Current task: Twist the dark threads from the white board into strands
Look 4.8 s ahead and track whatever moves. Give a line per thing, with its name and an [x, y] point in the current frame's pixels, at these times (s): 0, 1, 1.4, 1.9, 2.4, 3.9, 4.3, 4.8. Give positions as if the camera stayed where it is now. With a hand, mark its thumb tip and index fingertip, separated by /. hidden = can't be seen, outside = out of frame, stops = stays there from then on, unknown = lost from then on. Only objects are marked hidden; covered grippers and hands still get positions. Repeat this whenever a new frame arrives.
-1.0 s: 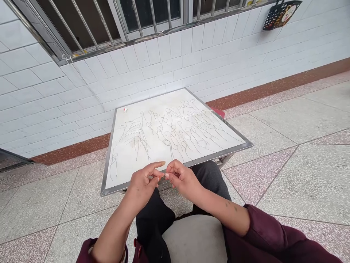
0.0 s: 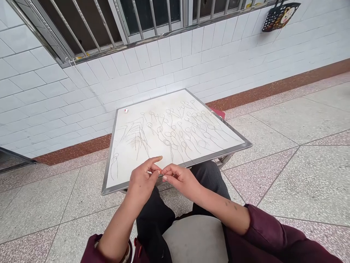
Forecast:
thin dark thread: [161, 173] [162, 169] [161, 171] [160, 171] [156, 174] [159, 178] [157, 167] [157, 168]
left hand: [158, 171]/[162, 159] [160, 164]/[161, 154] [159, 165]/[161, 155] [159, 165]/[161, 156] [155, 165]/[158, 156] [146, 161]/[146, 153] [154, 163]/[150, 150] [156, 160]/[152, 151]
right hand: [164, 178]/[162, 176] [164, 170]/[162, 174] [162, 174]/[159, 173] [163, 173]/[158, 176] [161, 175]/[156, 181] [169, 190]/[164, 194] [161, 172]/[160, 168] [160, 168]/[157, 170]

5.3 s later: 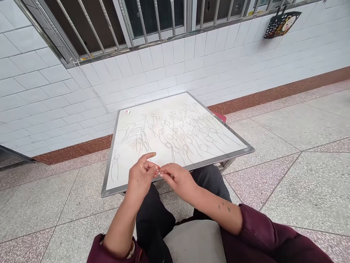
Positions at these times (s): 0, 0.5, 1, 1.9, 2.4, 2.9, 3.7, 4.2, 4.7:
thin dark thread: [159, 172] [167, 170] [168, 167] [169, 176] [160, 175] [146, 156] [142, 154] stops
left hand: [159, 165]/[157, 155] [145, 169]/[143, 158] [136, 168]/[139, 163] [142, 176]/[143, 168] [159, 191]/[164, 190] [141, 180]/[144, 178] [130, 185]/[133, 184] [122, 193]/[126, 191] [115, 188]/[114, 182]
right hand: [162, 174]/[158, 175] [166, 172]/[163, 167] [169, 167]/[167, 169] [163, 165]/[162, 170] [152, 163]/[153, 165] [141, 152]/[141, 154] [139, 165]/[137, 168] [122, 177]/[121, 177] [122, 177]/[121, 177]

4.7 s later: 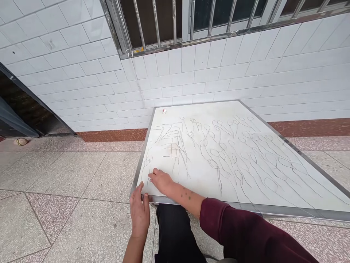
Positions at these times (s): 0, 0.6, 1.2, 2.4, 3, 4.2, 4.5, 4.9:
thin dark thread: [150, 168] [160, 166] [157, 178] [210, 254] [232, 252] [233, 240] [237, 231] [249, 246]
left hand: [147, 194]/[146, 185] [147, 193]/[146, 184] [153, 194]/[147, 187] [199, 235]/[190, 212] [217, 243]/[207, 214] [208, 244]/[201, 210] [196, 226]/[189, 201] [232, 247]/[210, 210]
right hand: [152, 180]/[151, 179] [161, 179]/[163, 174] [166, 187]/[167, 183] [203, 249]/[201, 244] [224, 240]/[225, 245] [243, 218]/[230, 216] [254, 216]/[244, 216] [245, 227]/[238, 228]

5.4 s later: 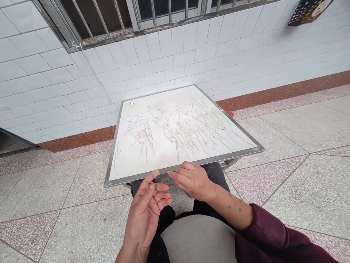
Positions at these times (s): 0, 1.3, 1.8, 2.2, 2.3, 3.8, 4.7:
thin dark thread: [163, 178] [160, 191] [156, 186] [159, 183] [159, 183] [168, 172] [159, 173]
left hand: [158, 184]/[157, 173] [150, 197]/[155, 186] [145, 194]/[146, 177] [148, 193]/[147, 176] [149, 193]/[147, 175] [170, 175]/[169, 163] [158, 163]/[155, 153]
right hand: [174, 176]/[168, 176] [173, 183]/[170, 185] [171, 182]/[165, 184] [171, 178]/[168, 180] [171, 176]/[168, 179] [168, 176]/[170, 170] [164, 182]/[166, 181]

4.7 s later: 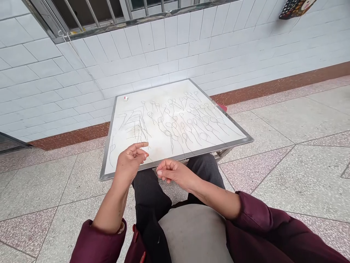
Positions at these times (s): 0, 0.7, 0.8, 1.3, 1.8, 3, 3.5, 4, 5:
thin dark thread: [151, 164] [156, 160] [156, 160] [159, 159] [161, 160] [162, 159] [162, 164] [163, 169] [159, 177]
left hand: [150, 154]/[148, 145] [155, 157]/[152, 144] [155, 157]/[151, 142] [156, 158]/[152, 143] [158, 154]/[157, 144] [162, 153]/[154, 143] [163, 156]/[155, 147] [161, 160]/[155, 153] [155, 168]/[146, 159]
right hand: [156, 172]/[158, 172] [159, 166]/[158, 160] [157, 163]/[155, 159] [162, 159]/[160, 161] [165, 161]/[162, 167] [167, 161]/[164, 164] [166, 166]/[162, 165] [167, 171]/[164, 170] [164, 178]/[161, 183]

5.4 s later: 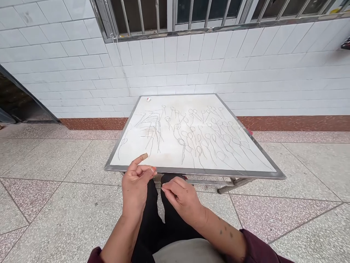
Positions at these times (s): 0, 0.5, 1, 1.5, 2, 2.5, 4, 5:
thin dark thread: [159, 183] [166, 182] [157, 172] [156, 175] [147, 186] [157, 172] [155, 176] [158, 171]
left hand: [155, 165]/[146, 155] [148, 160]/[140, 150] [154, 162]/[147, 152] [150, 162]/[143, 153] [132, 160]/[124, 150] [144, 163]/[142, 155] [149, 172]/[150, 161] [146, 177]/[155, 172]
right hand: [167, 188]/[162, 191] [183, 175]/[182, 182] [163, 176]/[158, 178] [162, 183]/[159, 185] [175, 192]/[174, 198] [158, 174]/[160, 177] [164, 174]/[154, 176] [164, 169]/[158, 172]

